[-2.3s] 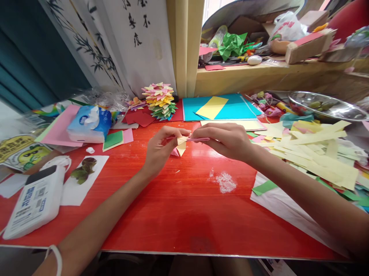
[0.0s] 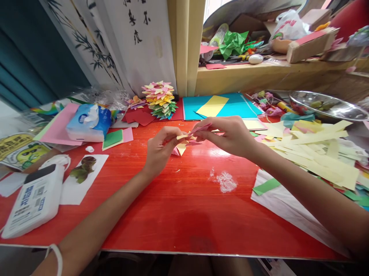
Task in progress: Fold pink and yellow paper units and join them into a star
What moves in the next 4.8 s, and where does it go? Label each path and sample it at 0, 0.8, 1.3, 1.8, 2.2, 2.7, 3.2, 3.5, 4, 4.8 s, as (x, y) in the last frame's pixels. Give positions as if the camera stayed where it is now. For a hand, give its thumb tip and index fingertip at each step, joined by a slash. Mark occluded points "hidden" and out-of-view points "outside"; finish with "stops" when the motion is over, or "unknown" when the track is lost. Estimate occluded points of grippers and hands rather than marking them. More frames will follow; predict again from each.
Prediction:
left hand: (184, 138)/(182, 137) (186, 139)/(189, 139) (186, 138)/(189, 139) (185, 138)/(188, 138) (186, 138)/(190, 136) (186, 138)/(189, 136) (186, 137)/(189, 134) (187, 138)/(190, 136) (181, 144)/(188, 138) (178, 145)/(186, 140)
right hand: (199, 133)/(193, 134) (197, 132)/(195, 138) (196, 130)/(195, 136) (196, 128)/(194, 135) (195, 128)/(194, 136) (194, 128)/(194, 137) (194, 129)/(196, 139) (195, 130)/(193, 138) (203, 138)/(196, 140) (202, 142)/(189, 140)

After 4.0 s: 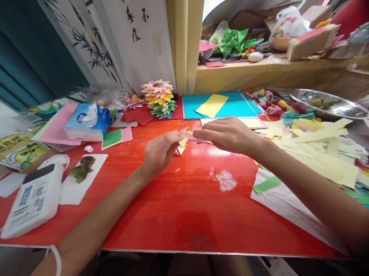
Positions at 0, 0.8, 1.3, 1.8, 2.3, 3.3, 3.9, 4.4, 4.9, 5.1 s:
pink and yellow origami star of linked units: (186, 141) (184, 140) (183, 140) (182, 141) (184, 141) (183, 141) (183, 142) (183, 141) (190, 152) (189, 150)
left hand: (180, 143)/(187, 137) (177, 144)/(185, 139) (177, 144)/(184, 140) (177, 144)/(184, 138) (177, 146)/(186, 142) (179, 146)/(186, 140) (178, 146)/(185, 140) (179, 146)/(185, 140) (196, 173)/(193, 164) (195, 174)/(193, 159)
right hand: (202, 137)/(196, 139) (201, 140)/(188, 139) (202, 139)/(189, 142) (201, 138)/(189, 143) (202, 138)/(189, 145) (202, 135)/(189, 141) (202, 138)/(188, 144) (202, 138)/(187, 144) (195, 131)/(199, 146) (195, 136)/(204, 150)

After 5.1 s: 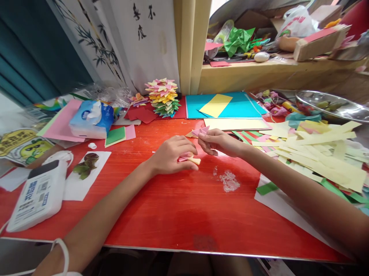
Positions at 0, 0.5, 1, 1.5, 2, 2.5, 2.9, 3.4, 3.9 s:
pink and yellow origami star of linked units: (194, 150) (188, 159) (188, 159) (188, 158) (188, 158) (189, 157) (193, 153) (194, 144) (191, 147)
left hand: (200, 173)/(197, 159) (193, 141)/(195, 142) (195, 146)/(191, 152) (194, 144)/(194, 150) (195, 144)/(193, 149) (179, 170)/(190, 168) (188, 174)/(187, 173) (190, 147)/(193, 145) (181, 136)/(181, 133)
right hand: (200, 135)/(209, 150) (199, 139)/(210, 151) (196, 147)/(212, 158) (195, 144)/(211, 156) (197, 143)/(213, 156) (202, 133)/(203, 146) (204, 132)/(202, 144) (205, 130)/(203, 142) (204, 139)/(199, 151)

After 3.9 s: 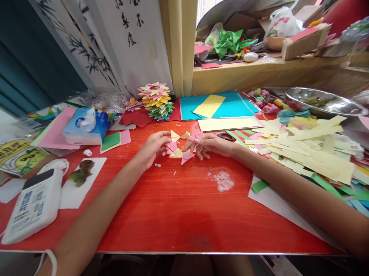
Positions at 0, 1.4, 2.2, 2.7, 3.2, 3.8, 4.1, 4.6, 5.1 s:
left hand: (174, 139)/(174, 135) (182, 140)/(182, 142) (184, 142)/(184, 145) (184, 143)/(184, 147) stops
right hand: (196, 141)/(192, 153) (195, 132)/(210, 147) (193, 135)/(199, 151) (190, 132)/(187, 137) stops

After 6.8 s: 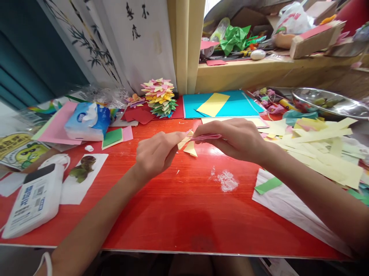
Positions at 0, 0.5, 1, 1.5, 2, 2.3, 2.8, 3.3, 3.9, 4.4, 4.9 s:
pink and yellow origami star of linked units: (191, 142) (189, 142) (191, 138) (189, 143) (187, 150) (184, 149) (184, 145) (184, 146) stops
left hand: (179, 145)/(184, 138) (180, 147)/(186, 138) (184, 141)/(188, 135) (188, 138)/(184, 147) (188, 142)/(186, 146) (184, 142)/(184, 138) (184, 137)/(182, 140) (184, 139)/(182, 142) (186, 141)/(185, 142) (186, 138)/(185, 138) (184, 138)/(181, 139)
right hand: (199, 140)/(194, 139) (199, 143)/(194, 138) (199, 134)/(198, 131) (196, 131)/(200, 139) (191, 135)/(201, 148) (193, 133)/(194, 143) (194, 135)/(192, 141) (192, 142)/(190, 147) (192, 141)/(190, 144) stops

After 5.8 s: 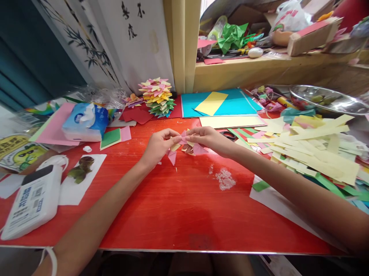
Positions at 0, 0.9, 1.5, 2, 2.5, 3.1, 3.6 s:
pink and yellow origami star of linked units: (185, 144) (177, 139) (184, 143) (185, 146) (185, 148) (190, 145) (189, 144)
left hand: (182, 137)/(181, 137) (174, 130)/(174, 130) (183, 141)/(178, 130) (184, 136)/(184, 139) (185, 138)/(185, 141) (187, 142)/(188, 141) (187, 142)/(188, 142)
right hand: (187, 138)/(186, 141) (190, 155)/(185, 151) (195, 139)/(187, 134) (196, 134)/(191, 131) (202, 143)/(198, 146) (204, 134)/(202, 140) (199, 142)/(192, 135)

